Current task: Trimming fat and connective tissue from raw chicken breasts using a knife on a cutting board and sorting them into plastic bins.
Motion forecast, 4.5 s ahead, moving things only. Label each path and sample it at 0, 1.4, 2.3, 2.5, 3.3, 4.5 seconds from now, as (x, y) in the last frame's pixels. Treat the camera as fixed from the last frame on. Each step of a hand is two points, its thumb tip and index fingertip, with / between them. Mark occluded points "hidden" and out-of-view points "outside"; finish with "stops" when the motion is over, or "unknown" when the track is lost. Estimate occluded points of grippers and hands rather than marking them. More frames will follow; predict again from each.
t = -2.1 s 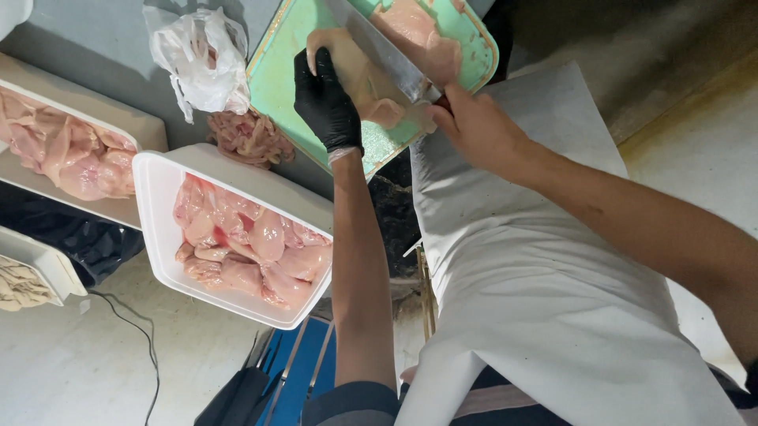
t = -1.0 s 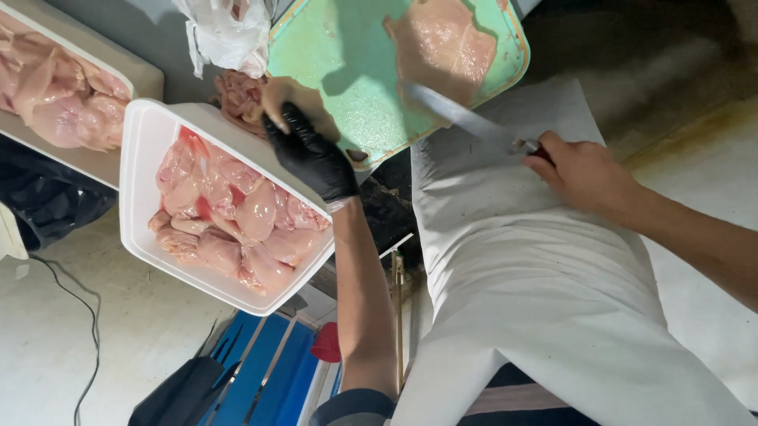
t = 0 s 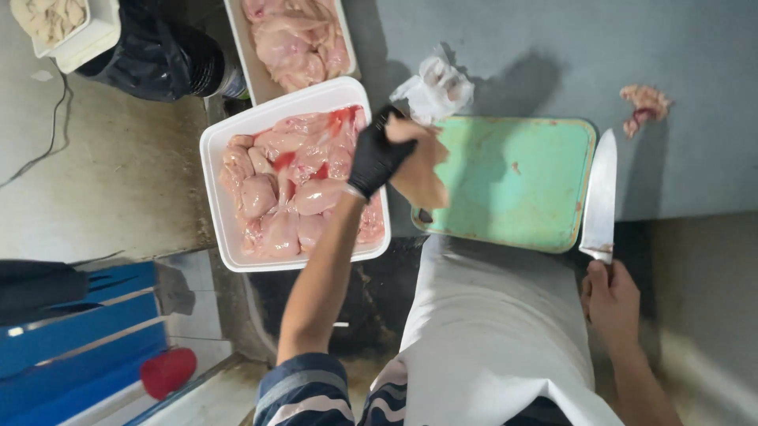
large kitchen knife: (600, 213) (481, 218) (468, 230) (475, 230) (569, 205) (585, 209)
raw chicken breast: hidden hidden (319, 144) (317, 154) (468, 185) (491, 187)
left hand: (413, 138)/(401, 113) (322, 159)/(311, 142) (335, 128)/(366, 126) (361, 147)/(360, 134) (447, 168)/(421, 164) (468, 196)/(468, 163)
right hand: (595, 263)/(593, 284) (496, 263)/(513, 274) (488, 277)/(509, 290) (497, 278)/(518, 293) (589, 252)/(597, 248) (609, 258)/(615, 266)

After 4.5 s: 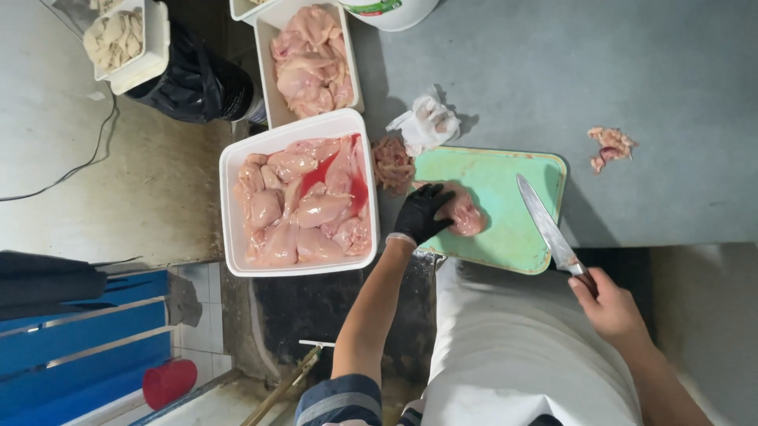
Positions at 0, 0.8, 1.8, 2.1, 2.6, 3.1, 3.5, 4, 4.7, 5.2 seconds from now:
large kitchen knife: (554, 237) (557, 254) (502, 221) (495, 260) (602, 230) (559, 243) (551, 233) (547, 241) (560, 266) (617, 257)
raw chicken breast: (458, 209) (496, 210) (515, 205) (483, 190) stops
small chicken tenderloin strip: hidden hidden (501, 188) (442, 168) (520, 200) (527, 203) (533, 204) (528, 206) (527, 204) (536, 220)
left hand: (452, 221)/(452, 191) (494, 189)/(481, 188) (498, 190)/(498, 188) (442, 157)/(440, 156) (521, 210)/(517, 201) (527, 218)/(515, 188) (545, 210)/(526, 181) (539, 211)/(519, 182) (527, 211)/(524, 179) (528, 217)/(529, 207)
right hand: (574, 283)/(581, 292) (581, 292)/(588, 296) (522, 242)/(533, 263) (528, 277)/(544, 293) (609, 276)/(612, 294) (575, 281)/(587, 302) (562, 263)/(575, 280) (559, 269)/(567, 284) (580, 300)/(596, 312) (634, 301)/(648, 324)

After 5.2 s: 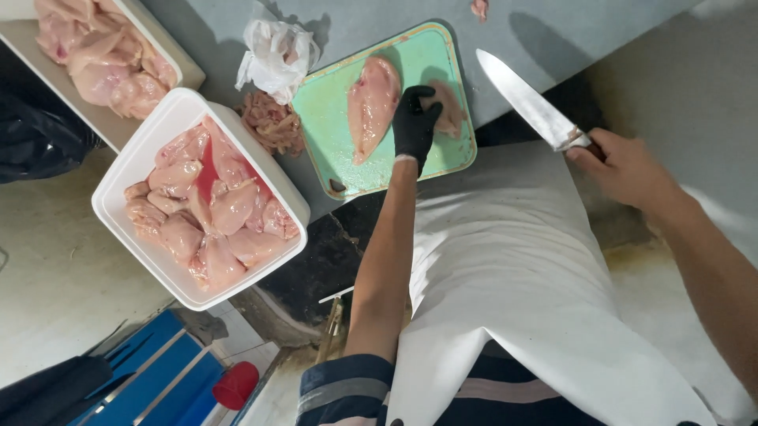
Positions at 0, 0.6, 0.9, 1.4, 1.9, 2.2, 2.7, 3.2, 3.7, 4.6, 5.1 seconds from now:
large kitchen knife: (539, 111) (497, 125) (494, 123) (490, 108) (440, 53) (468, 110) (463, 116) (457, 132) (464, 172) (483, 199) (434, 182)
raw chicken breast: (372, 104) (372, 104) (370, 99) (425, 92) (436, 95) (443, 99) (445, 95) (449, 97) (448, 101) (433, 123) (433, 123)
small chicken tenderloin strip: (445, 108) (140, 91) hidden hidden hidden hidden hidden hidden hidden hidden hidden
thin raw chicken slice: hidden hidden hidden hidden hidden hidden hidden hidden hidden (376, 140) (349, 170)
left hand: (437, 109)/(433, 97) (146, 79)/(108, 88) (363, 97)/(350, 69) (435, 113)/(435, 77) (453, 118)/(451, 78) (457, 120)/(456, 80) (458, 118)/(457, 77) (467, 124)/(463, 78) (470, 118)/(459, 77) (376, 122)/(367, 132) (337, 159)/(337, 163)
right hand: (570, 153)/(591, 168) (535, 162)/(548, 174) (531, 154)/(539, 173) (524, 137)/(536, 157) (472, 74)/(486, 102) (488, 128)/(503, 144) (476, 126)/(495, 144) (478, 145)/(492, 159) (488, 185)/(501, 191) (518, 222)/(537, 222) (464, 200)/(486, 201)

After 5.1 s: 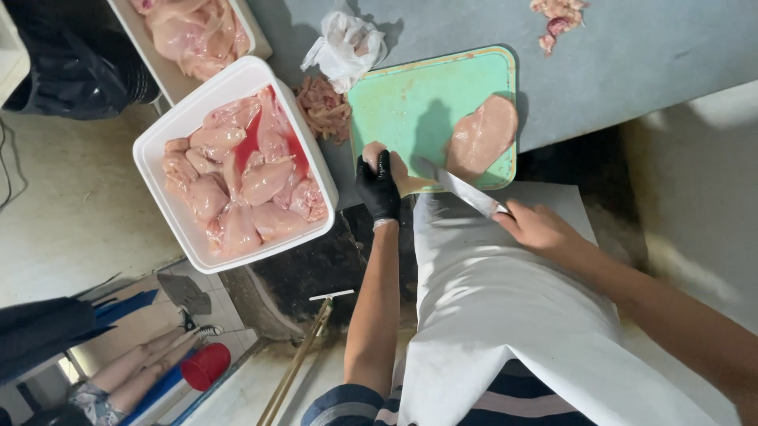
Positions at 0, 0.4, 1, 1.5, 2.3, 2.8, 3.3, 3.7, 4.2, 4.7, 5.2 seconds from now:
large kitchen knife: (471, 195) (453, 189) (554, 154) (511, 97) (510, 172) (502, 177) (508, 195) (519, 217) (514, 218) (473, 169) (472, 204)
raw chicken breast: (482, 138) (482, 138) (488, 136) (491, 126) (497, 131) (501, 129) (493, 127) (489, 152) (472, 139) stops
thin raw chicken slice: (392, 168) (312, 145) hidden hidden hidden hidden hidden hidden hidden hidden hidden
thin raw chicken slice: hidden hidden hidden hidden hidden hidden hidden hidden hidden (393, 147) (359, 160)
left hand: (384, 154)/(382, 159) (295, 120)/(288, 128) (476, 147)/(484, 113) (500, 151)/(501, 112) (508, 160)/(512, 121) (517, 160)/(517, 115) (512, 143)/(517, 113) (518, 129)/(509, 106) (473, 83)/(466, 84) (367, 138)/(356, 137) (338, 156)/(330, 153)
right hand: (497, 218)/(517, 223) (486, 211)/(509, 221) (573, 188)/(581, 216) (528, 131)/(542, 157) (525, 189)/(534, 203) (516, 195)/(525, 209) (523, 214)/(524, 216) (546, 242)/(569, 253) (548, 252)/(562, 252) (498, 195)/(518, 204) (494, 221)/(517, 230)

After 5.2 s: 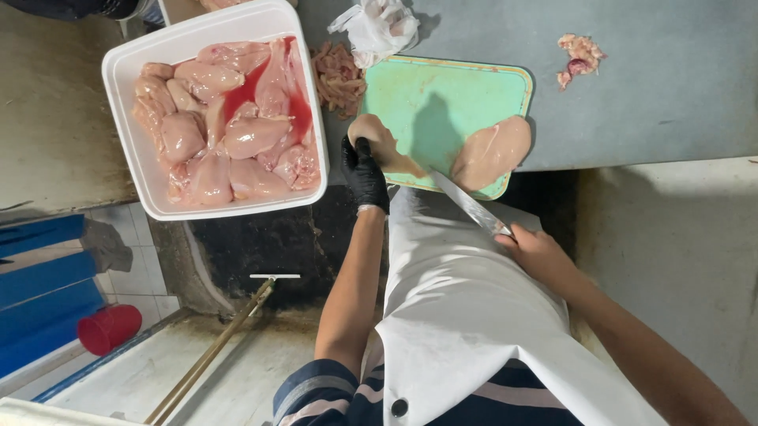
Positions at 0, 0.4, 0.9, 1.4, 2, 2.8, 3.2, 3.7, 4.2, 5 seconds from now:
large kitchen knife: (478, 213) (484, 213) (554, 172) (541, 168) (525, 141) (508, 168) (498, 161) (483, 175) (477, 184) (465, 196)
raw chicken breast: (491, 153) (491, 153) (491, 153) (511, 138) (504, 132) (502, 143) stops
thin raw chicken slice: (379, 143) (248, 60) hidden hidden hidden hidden hidden hidden hidden hidden
left hand: (361, 133)/(351, 128) (204, 35)/(200, 32) (466, 121)/(476, 85) (505, 154)/(518, 120) (502, 154)/(510, 116) (504, 163)/(510, 125) (503, 169)/(512, 128) (503, 175)/(513, 129) (510, 178)/(515, 132) (504, 164)/(509, 118)
right hand: (497, 233)/(514, 247) (506, 242)/(521, 250) (558, 209)/(551, 235) (553, 201)/(552, 225) (530, 164)/(530, 190) (519, 184)/(520, 208) (505, 174)/(508, 199) (495, 186)/(495, 208) (494, 191)/(491, 205) (482, 212)/(483, 224)

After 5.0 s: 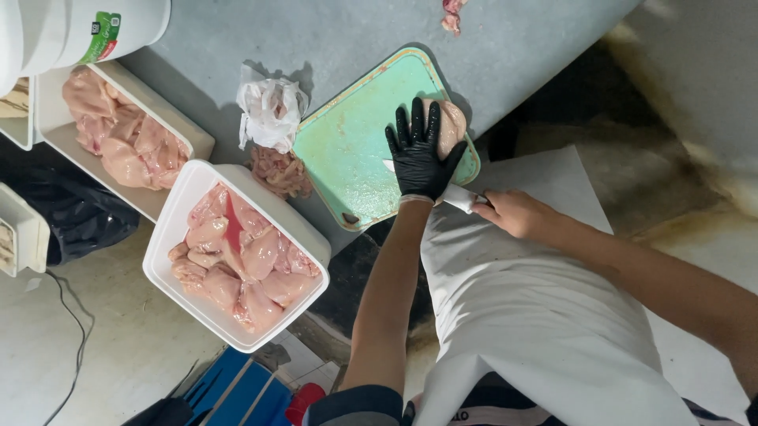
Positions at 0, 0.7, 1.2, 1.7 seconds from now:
large kitchen knife: (452, 193) (502, 203) (475, 168) (447, 131)
raw chicken breast: (441, 134) (447, 146) (433, 151) (433, 151)
thin raw chicken slice: hidden hidden (387, 184) (328, 177)
left hand: (465, 142)/(435, 101) (426, 184)/(398, 147) (339, 174)/(345, 159) (286, 177)/(290, 160)
right hand: (476, 201)/(490, 204) (538, 216)/(558, 213) unknown

